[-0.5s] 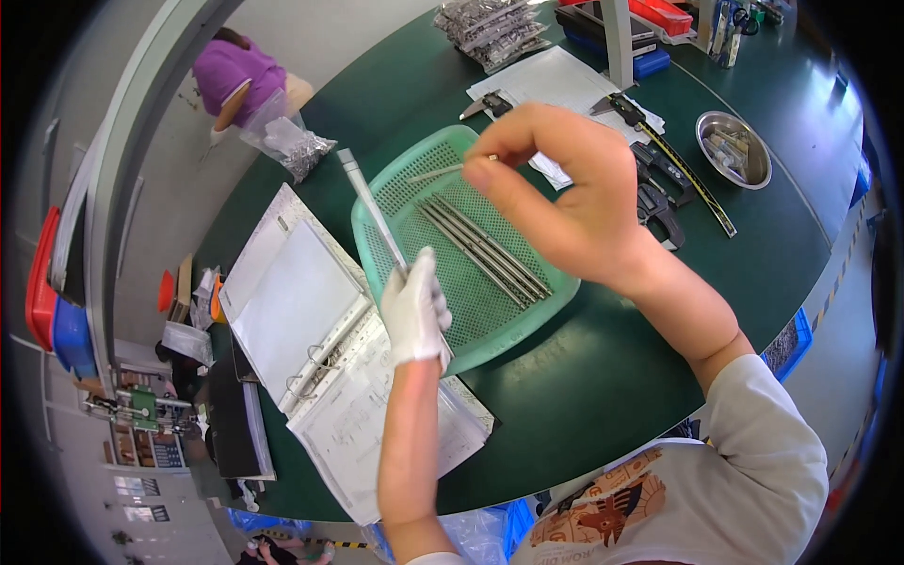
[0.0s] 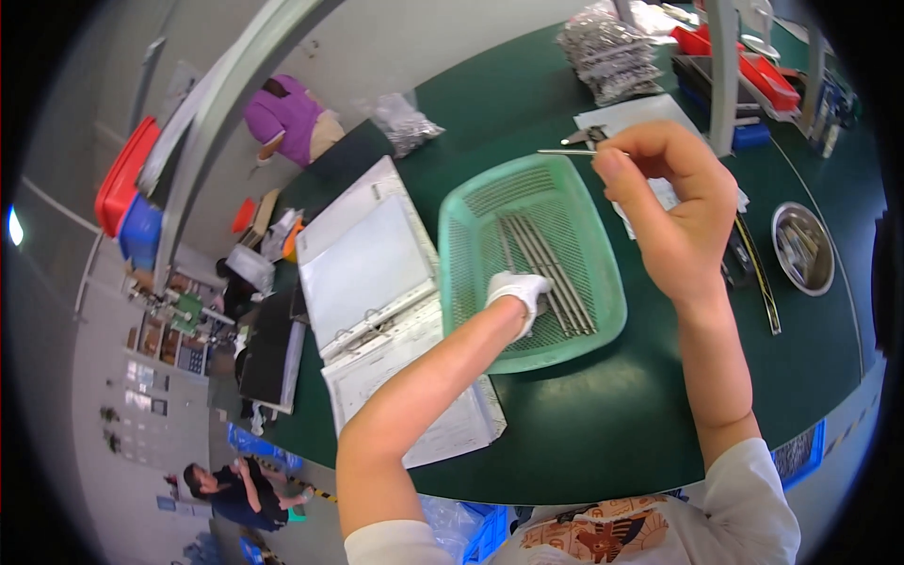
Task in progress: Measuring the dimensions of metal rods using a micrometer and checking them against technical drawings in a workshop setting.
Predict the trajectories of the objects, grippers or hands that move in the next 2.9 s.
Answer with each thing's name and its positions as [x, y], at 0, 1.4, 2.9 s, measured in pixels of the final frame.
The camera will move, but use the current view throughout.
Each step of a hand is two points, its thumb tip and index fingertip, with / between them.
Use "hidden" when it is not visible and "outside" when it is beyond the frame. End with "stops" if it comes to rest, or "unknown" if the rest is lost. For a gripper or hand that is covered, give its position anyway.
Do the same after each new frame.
thin metal pin gauge: [576, 151] [493, 254] [530, 174]
bunch of steel rods: [540, 275] [452, 232] [473, 265]
left hand: [547, 283]/[533, 282] [496, 287]/[484, 286] [499, 256]/[485, 251]
right hand: [609, 159]/[615, 156] [517, 263]/[535, 269] [547, 187]/[576, 200]

